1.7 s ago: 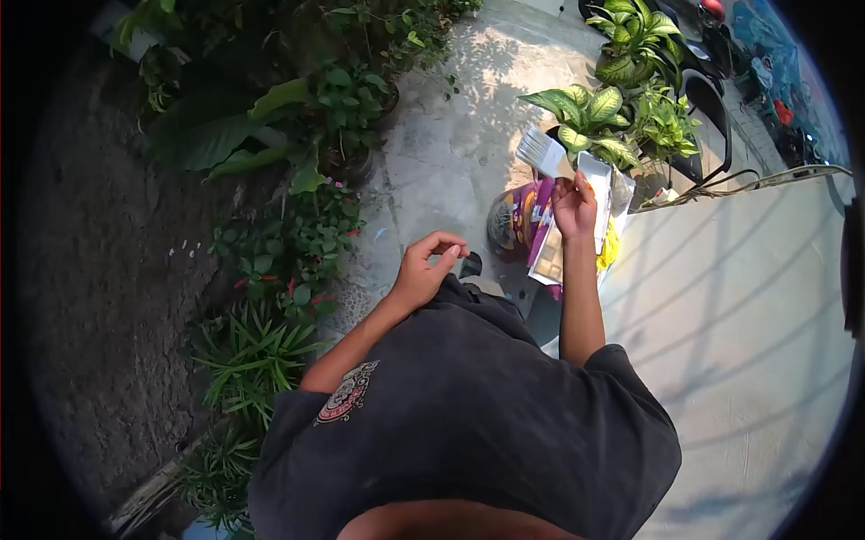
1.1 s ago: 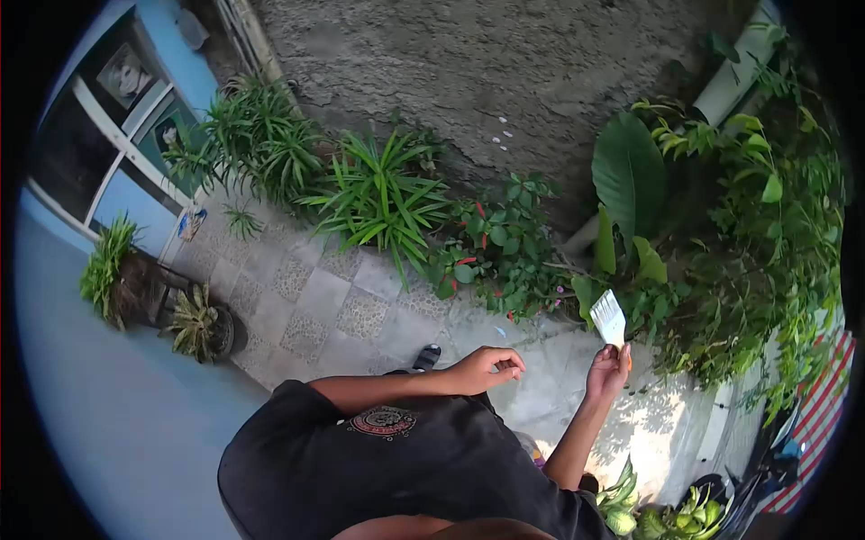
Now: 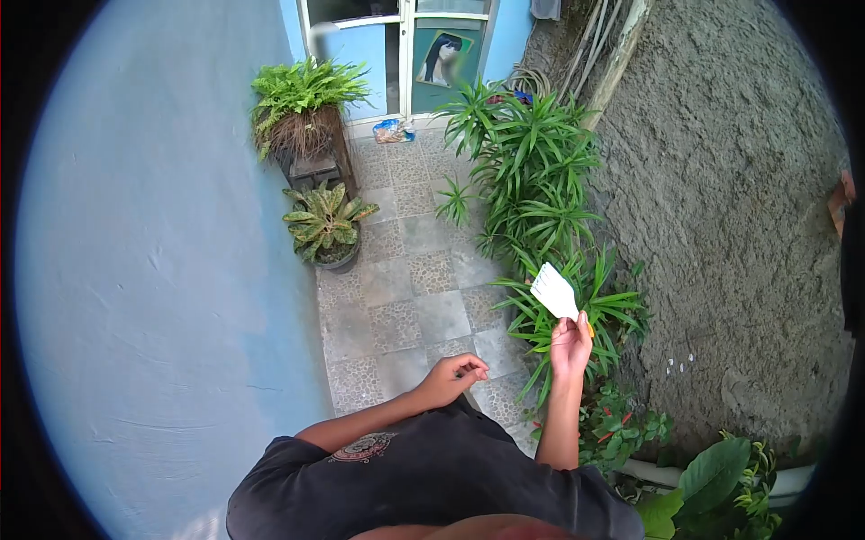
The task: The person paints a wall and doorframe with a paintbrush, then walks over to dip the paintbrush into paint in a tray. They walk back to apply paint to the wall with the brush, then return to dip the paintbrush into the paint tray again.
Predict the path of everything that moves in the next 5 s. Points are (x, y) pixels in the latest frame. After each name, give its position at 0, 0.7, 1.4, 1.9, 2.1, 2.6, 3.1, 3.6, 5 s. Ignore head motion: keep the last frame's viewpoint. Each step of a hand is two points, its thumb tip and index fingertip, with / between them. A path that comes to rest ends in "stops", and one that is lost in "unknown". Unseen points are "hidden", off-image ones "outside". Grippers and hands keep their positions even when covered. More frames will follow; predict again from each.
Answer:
white paintbrush with orange-tipped handle: (562, 301) (547, 153) (479, 65) (451, 51) (456, 45) (477, 26) (480, 19) (481, 16) outside
left hand: (481, 373)/(487, 370) (502, 201)/(506, 202) (450, 110)/(454, 110) (421, 84)/(424, 85) (423, 75)/(426, 76) (440, 47)/(443, 48) (445, 31)/(448, 32) (449, 24)/(451, 24) (469, 16)/(472, 17)
right hand: (585, 317)/(584, 312) (569, 160)/(568, 158) (496, 68)/(495, 67) (464, 53)/(463, 52) (467, 47)/(468, 46) (486, 27)/(487, 27) (487, 20)/(488, 20) (487, 16)/(489, 17) outside

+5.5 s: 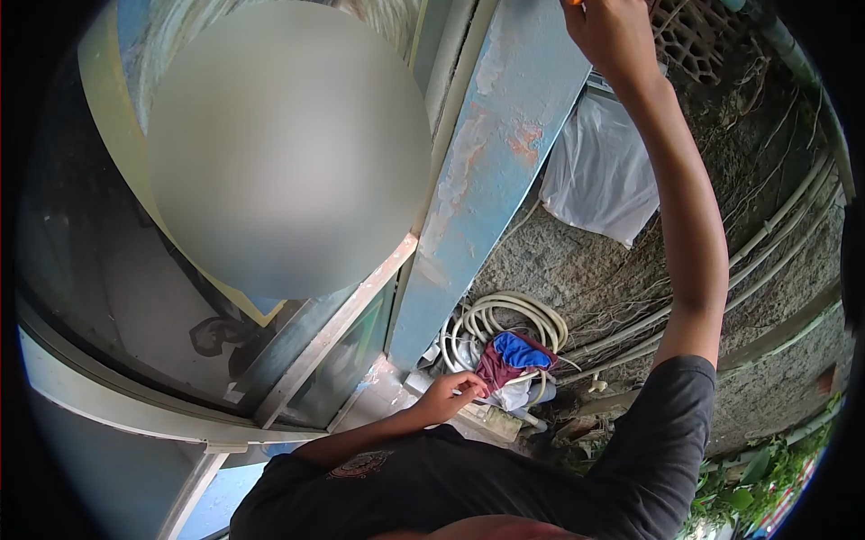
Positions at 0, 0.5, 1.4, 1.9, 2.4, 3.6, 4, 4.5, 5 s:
white paintbrush with orange-tipped handle: (573, 3) (503, 112) hidden hidden (467, 204) (598, 44) (507, 169) (478, 241) (520, 119)
left hand: (478, 391)/(483, 387) (466, 399)/(471, 395) (533, 425)/(534, 418) (527, 431)/(529, 424) (498, 430)/(502, 422) (481, 417)/(487, 410) (484, 425)/(491, 418) (482, 430)/(489, 422) (474, 432)/(481, 423)
right hand: outside (505, 108)/(492, 97) (521, 158)/(518, 148) (523, 159)/(519, 151) (472, 197)/(466, 194) (595, 36)/(586, 25) (532, 167)/(523, 163) (477, 265)/(473, 264) (515, 155)/(507, 147)

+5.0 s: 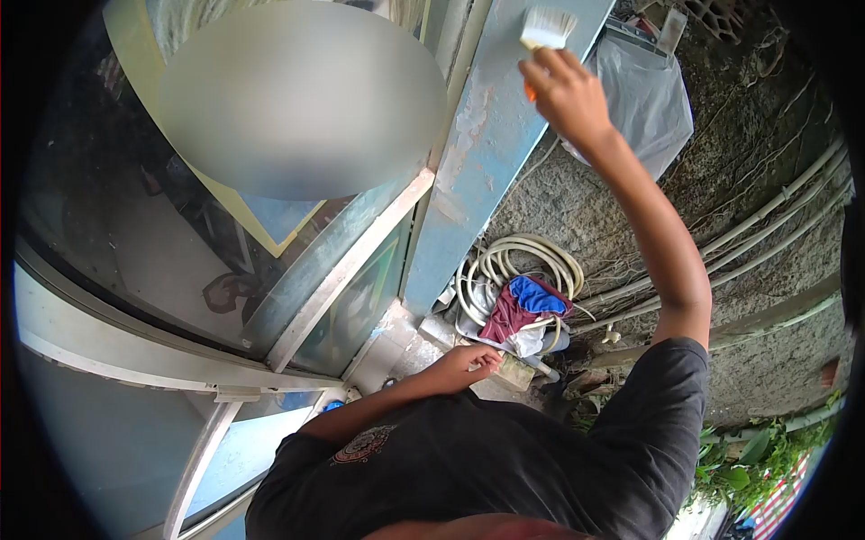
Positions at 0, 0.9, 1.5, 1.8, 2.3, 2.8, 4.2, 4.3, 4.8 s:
white paintbrush with orange-tipped handle: (542, 45) (468, 187) (516, 165) (609, 31) (534, 96) hidden (578, 75) (536, 130) (592, 87)
right hand: (537, 79)/(529, 71) (473, 202)/(465, 200) (519, 190)/(511, 189) (621, 36)/(615, 29) (547, 93)/(536, 90) unknown

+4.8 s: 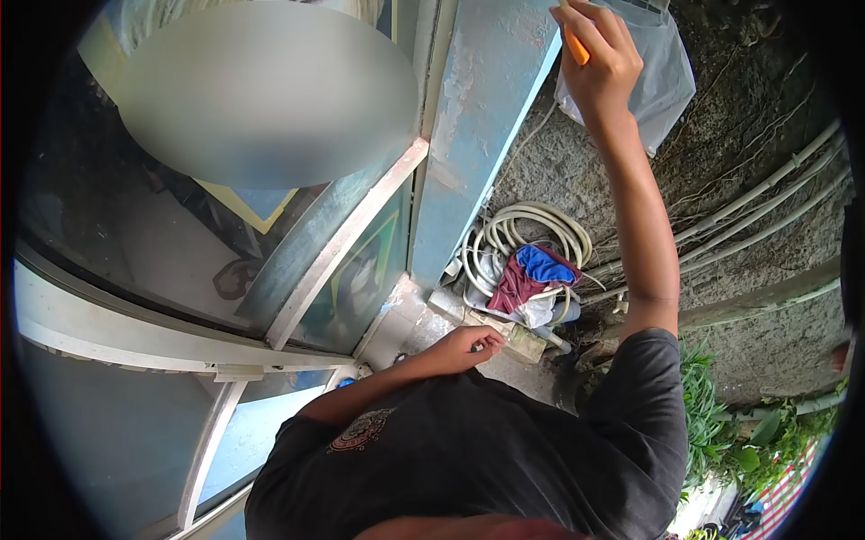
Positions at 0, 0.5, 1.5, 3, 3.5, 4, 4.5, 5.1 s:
white paintbrush with orange-tipped handle: (569, 34) (458, 139) (504, 268) outside outside outside outside outside
left hand: (497, 351)/(500, 344) (492, 354)/(495, 347) (504, 375)/(511, 368) (619, 527)/(616, 529) (620, 536)/(615, 538) outside outside outside
right hand: (565, 21)/(561, 11) (456, 142)/(454, 140) (511, 268)/(513, 264) outside outside outside outside outside

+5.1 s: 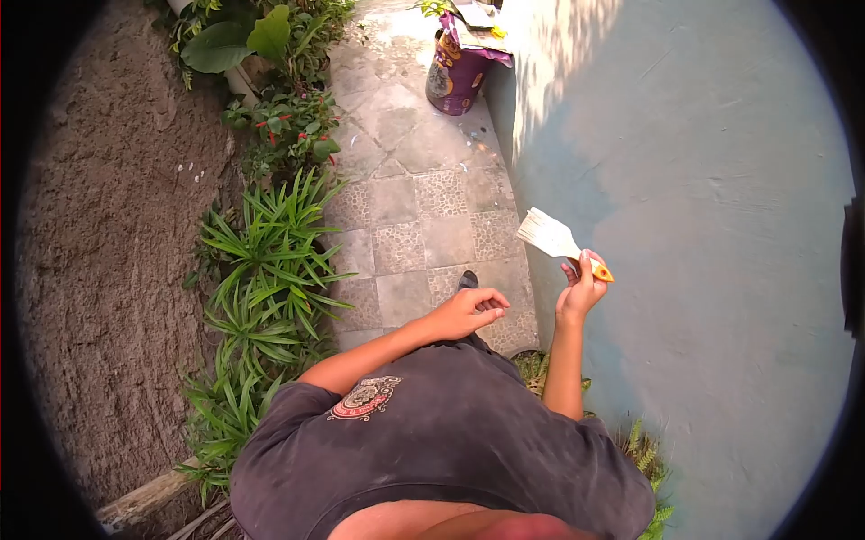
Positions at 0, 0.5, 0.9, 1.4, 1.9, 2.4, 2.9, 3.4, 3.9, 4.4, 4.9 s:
white paintbrush with orange-tipped handle: (560, 242) (564, 111) (502, 48) (463, 23) outside outside outside outside outside (471, 0) (474, 3)
left hand: (499, 312)/(505, 307) (524, 184)/(528, 181) (469, 100)/(475, 99) (426, 57)/(432, 58) (427, 7)/(432, 8) outside outside outside outside outside outside
right hand: (586, 254)/(588, 251) (590, 116)/(590, 115) (526, 47)/(527, 48) (481, 20)/(484, 22) outside outside outside outside outside outside/(476, 1) (476, 2)/(478, 4)

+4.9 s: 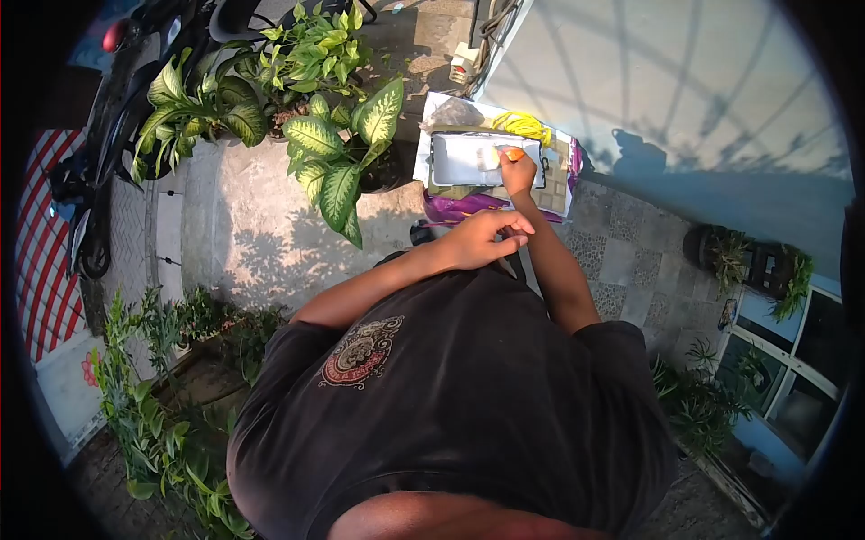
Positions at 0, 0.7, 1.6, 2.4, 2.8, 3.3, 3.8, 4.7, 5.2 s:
white paintbrush with orange-tipped handle: (499, 157) (493, 159) (495, 161) (494, 162) (499, 160) (505, 163) (505, 162) (514, 165) (522, 167)
left hand: (520, 242)/(531, 235) (516, 236)/(526, 228) (509, 239)/(520, 229) (502, 245)/(512, 235) (503, 252)/(514, 245) stops
right hand: (500, 152)/(506, 150) (493, 152)/(500, 154) (497, 156)/(502, 155) (494, 155)/(501, 156) (500, 156)/(507, 155) (506, 159)/(513, 159) (511, 158)/(516, 156) (514, 165)/(517, 163) (526, 163)/(528, 161)

